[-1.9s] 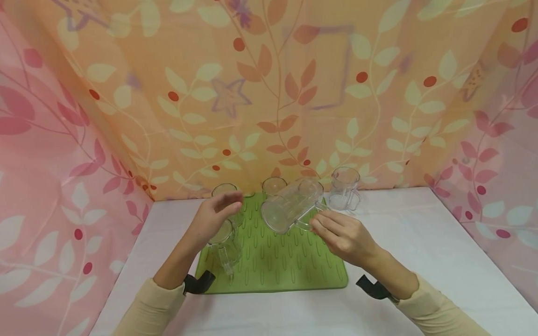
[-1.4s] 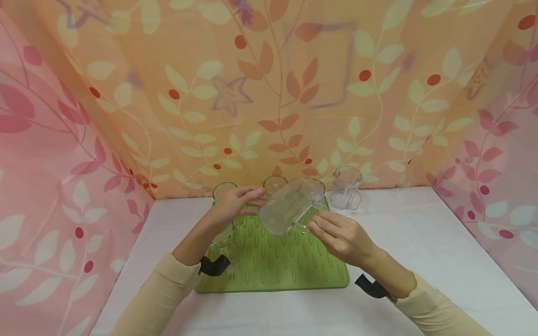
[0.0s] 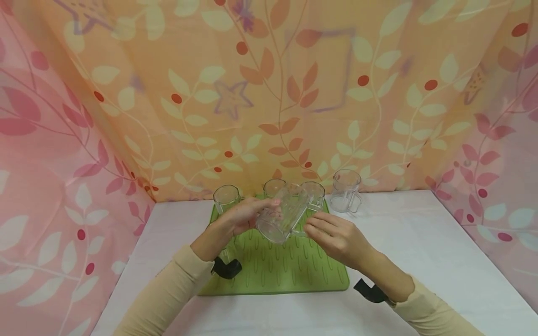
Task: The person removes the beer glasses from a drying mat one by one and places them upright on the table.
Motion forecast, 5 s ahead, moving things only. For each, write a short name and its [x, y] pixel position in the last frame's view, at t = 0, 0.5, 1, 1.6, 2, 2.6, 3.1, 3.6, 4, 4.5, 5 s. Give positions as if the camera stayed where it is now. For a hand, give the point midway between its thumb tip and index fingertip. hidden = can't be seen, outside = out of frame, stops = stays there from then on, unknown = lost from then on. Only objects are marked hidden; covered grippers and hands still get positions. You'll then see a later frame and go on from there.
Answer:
clear glass beer mug: [282, 214] [284, 212] [284, 209] [284, 215] [284, 219] [285, 225] [286, 228] [287, 228] [287, 230] [288, 229] [287, 223]
left hand: [279, 208] [278, 209] [278, 209] [276, 214] [276, 218] [276, 225] [278, 229] [280, 231] [280, 231] [280, 231] [279, 225]
right hand: [306, 230] [306, 229] [313, 220] [321, 213] [322, 212] [319, 215] [318, 219] [317, 221] [318, 220] [317, 218] [317, 211]

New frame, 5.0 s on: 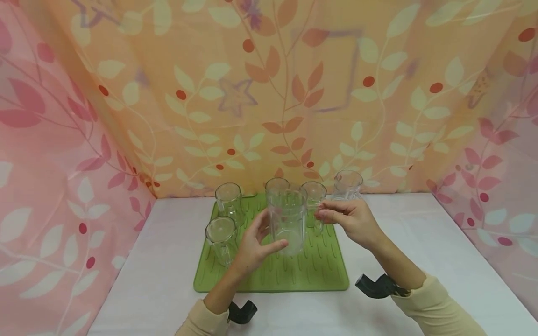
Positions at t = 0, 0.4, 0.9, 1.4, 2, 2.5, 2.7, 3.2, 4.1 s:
clear glass beer mug: [289, 222] [297, 211] [313, 194] [331, 178] [356, 167] [371, 163] [377, 162] [385, 165] [387, 175]
left hand: [280, 224] [277, 223] [263, 227] [231, 229] [199, 237] [195, 249] [198, 254] [202, 263] [204, 273]
right hand: [319, 211] [329, 203] [344, 191] [360, 183] [386, 170] [401, 167] [406, 165] [411, 172] [411, 183]

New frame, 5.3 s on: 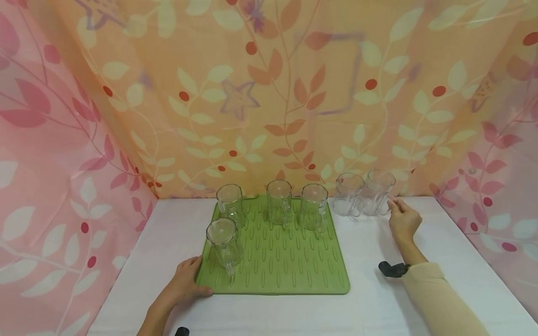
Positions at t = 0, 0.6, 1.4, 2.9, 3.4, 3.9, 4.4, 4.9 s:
right hand: [394, 199] [389, 202] [392, 209] [269, 243] [240, 261] [224, 273] [226, 271] [236, 261]

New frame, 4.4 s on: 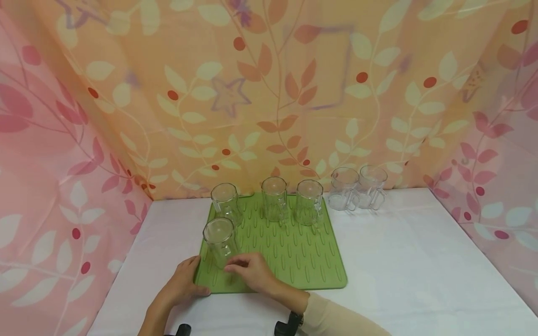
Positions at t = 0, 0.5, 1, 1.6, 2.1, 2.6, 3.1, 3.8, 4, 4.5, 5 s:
clear glass beer mug: [223, 243] [225, 241] [228, 240] [233, 240] [243, 236] [253, 230] [267, 224] [289, 220] [292, 219] stops
right hand: [223, 270] [233, 260] [241, 254] [249, 248] [259, 242] [270, 237] [286, 232] [311, 230] [314, 230] stops

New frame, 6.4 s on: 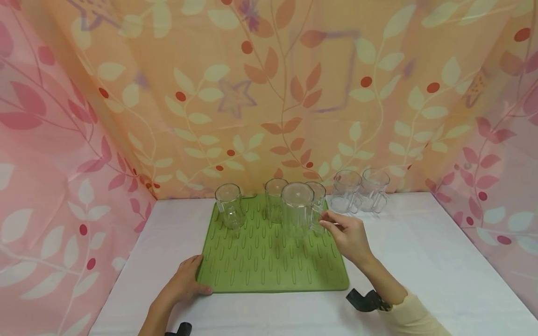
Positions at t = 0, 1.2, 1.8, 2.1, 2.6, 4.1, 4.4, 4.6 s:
right hand: [320, 222] [321, 214] [321, 214] [318, 215] [318, 217] [312, 223] stops

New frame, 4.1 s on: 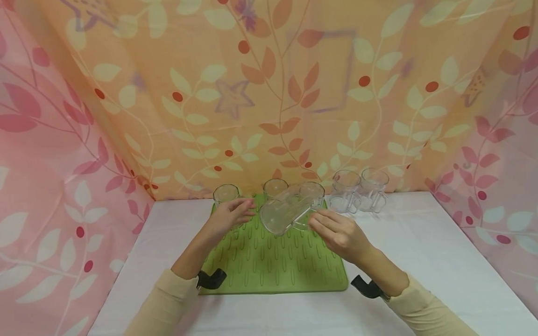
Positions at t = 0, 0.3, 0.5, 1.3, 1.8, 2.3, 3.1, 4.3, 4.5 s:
clear glass beer mug: [289, 209] [288, 210] [286, 211] [282, 215] [281, 217] [281, 217] [279, 215] [280, 223] [281, 224]
left hand: [253, 200] [259, 197] [265, 196] [279, 206] [279, 210] [279, 210] [275, 213] [275, 220] [274, 222]

